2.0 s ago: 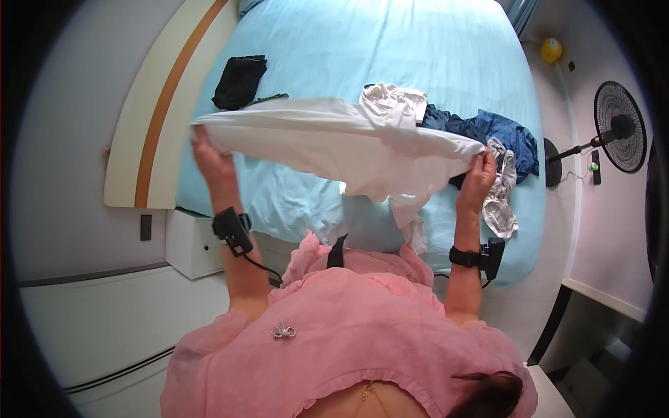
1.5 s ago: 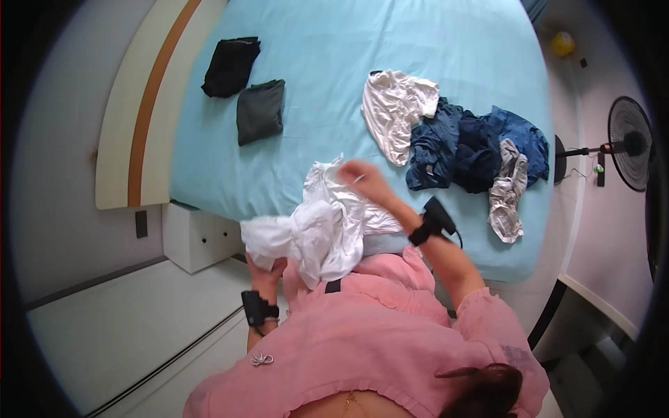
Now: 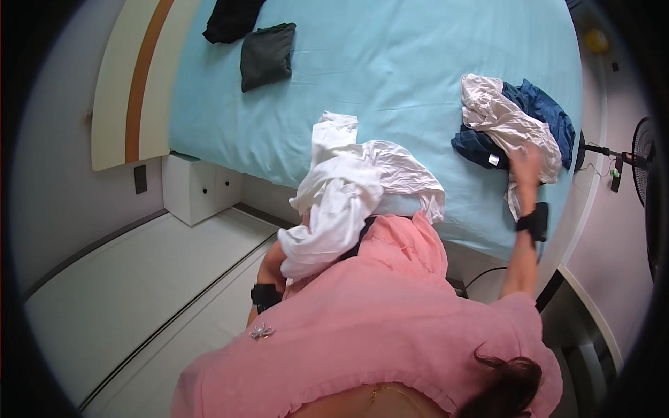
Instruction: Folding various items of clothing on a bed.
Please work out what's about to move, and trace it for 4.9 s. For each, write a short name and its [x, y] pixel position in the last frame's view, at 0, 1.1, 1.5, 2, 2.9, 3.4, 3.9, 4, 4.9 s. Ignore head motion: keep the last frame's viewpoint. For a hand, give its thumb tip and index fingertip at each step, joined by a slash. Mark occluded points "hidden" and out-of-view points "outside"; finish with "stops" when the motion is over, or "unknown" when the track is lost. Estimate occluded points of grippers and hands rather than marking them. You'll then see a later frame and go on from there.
white long-sleeved shirt: [343, 193] [330, 87] [374, 181] [331, 177] [377, 189] [354, 197] [429, 1] [389, 21] [385, 128]
cream garment: [507, 123] [459, 251] stops
left hand: [311, 258]/[326, 235] [309, 173]/[299, 136] [337, 166]/[364, 206] [321, 116]/[338, 125] [354, 136]/[371, 150] [368, 143]/[377, 149] [207, 40]/[231, 21] [232, 74]/[255, 68] [250, 9]/[272, 9]
right hand: [514, 151]/[521, 143] [432, 121]/[427, 116] [361, 191]/[353, 171] [301, 246]/[290, 228] [329, 283]/[324, 237] [308, 291]/[305, 241] [605, 297]/[613, 276] [580, 266]/[581, 249] [583, 202]/[574, 186]

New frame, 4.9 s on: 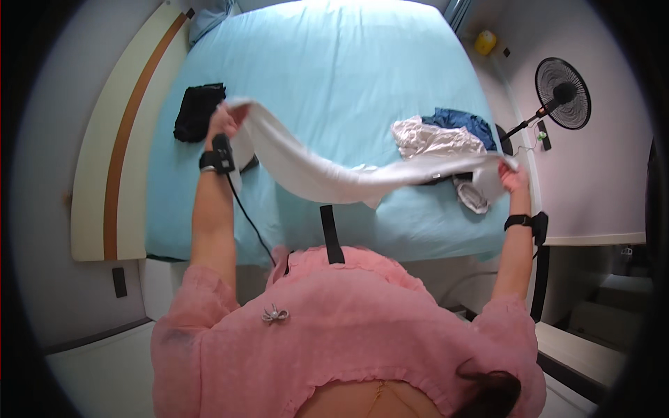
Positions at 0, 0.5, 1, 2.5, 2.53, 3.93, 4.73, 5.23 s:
white long-sleeved shirt: [345, 185] [323, 119] [314, 211] [327, 169] [327, 169] [342, 188] [349, 197] [348, 189]
left hand: [223, 100]/[240, 100] [178, 155]/[187, 147] [208, 277]/[213, 281] [237, 98]/[231, 98] [242, 96]/[237, 96] [313, 257]/[313, 247] [348, 268]/[351, 265] [333, 252]/[328, 252]
right hand: [517, 160]/[505, 155] [534, 183]/[529, 175] [488, 246]/[483, 247] [423, 79]/[418, 82] [418, 78]/[413, 81] [416, 238]/[416, 244] [505, 223]/[500, 226] [465, 220]/[464, 229]

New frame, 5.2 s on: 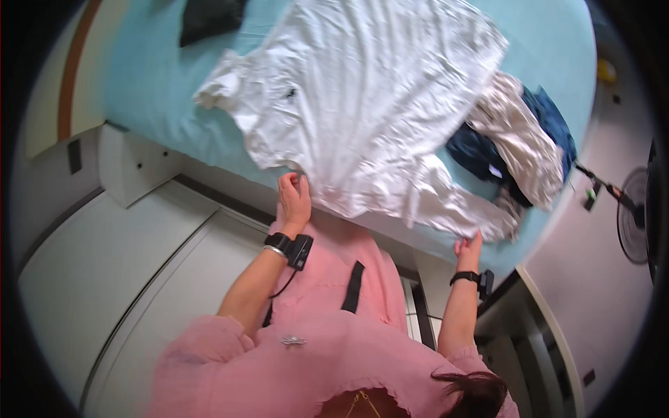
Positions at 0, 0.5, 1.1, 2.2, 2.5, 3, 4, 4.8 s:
white long-sleeved shirt: [371, 99] [357, 86] [354, 51] [355, 63] [361, 67] [367, 79] stops
left hand: [307, 181]/[301, 177] [229, 93]/[227, 98] [211, 79]/[219, 87] [236, 32]/[229, 18] [280, 97]/[266, 58] [249, 135]/[251, 114] [245, 141]/[244, 127] [245, 142]/[254, 122]
right hand: [480, 226]/[471, 230] [527, 246]/[518, 245] outside/[452, 10] [370, 229]/[379, 215] [382, 230]/[395, 214] [431, 115]/[431, 104] [432, 101]/[430, 96] [431, 120]/[433, 104]

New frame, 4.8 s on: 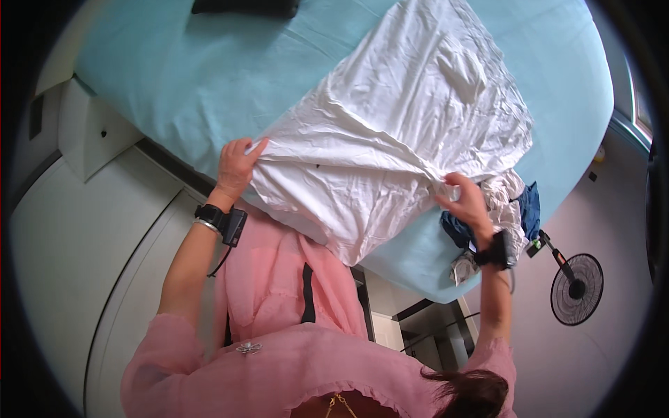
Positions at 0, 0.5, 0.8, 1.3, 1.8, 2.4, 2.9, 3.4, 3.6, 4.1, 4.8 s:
white long-sleeved shirt: [397, 131] [399, 140] [398, 137] [401, 131] [389, 126] [390, 130] [380, 145] [378, 146] [379, 148] [366, 134] [401, 145]
left hand: [251, 158]/[268, 140] [251, 154]/[268, 134] [251, 153]/[271, 132] [269, 144]/[287, 123] [321, 92]/[321, 61] [244, 160]/[255, 148] [258, 169]/[264, 154] [294, 135]/[305, 120] [298, 136]/[304, 116] [251, 188]/[242, 185] [297, 88]/[312, 101]
right hand: [442, 198]/[449, 181] [474, 167]/[472, 169] [457, 195]/[461, 181] [485, 172]/[480, 167] [482, 169]/[482, 166] [348, 250]/[345, 245] [385, 250]/[389, 248] [461, 171]/[459, 173] [452, 166]/[456, 166] [349, 246]/[347, 247] [439, 225]/[429, 218]

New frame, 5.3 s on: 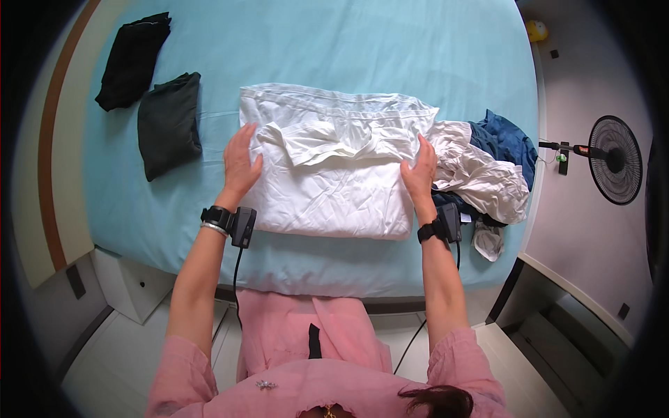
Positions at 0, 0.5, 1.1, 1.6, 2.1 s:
white long-sleeved shirt: [332, 167] [328, 163] [327, 154] [348, 153] [348, 153]
left hand: [259, 154]/[251, 126] [254, 146]/[261, 132] [242, 88]/[242, 79] [319, 239]/[327, 215] [345, 273]/[351, 262]
right hand: [404, 159]/[421, 135] [412, 170]/[405, 161] [432, 116]/[434, 110] [376, 263]/[384, 251] [400, 323]/[402, 320]

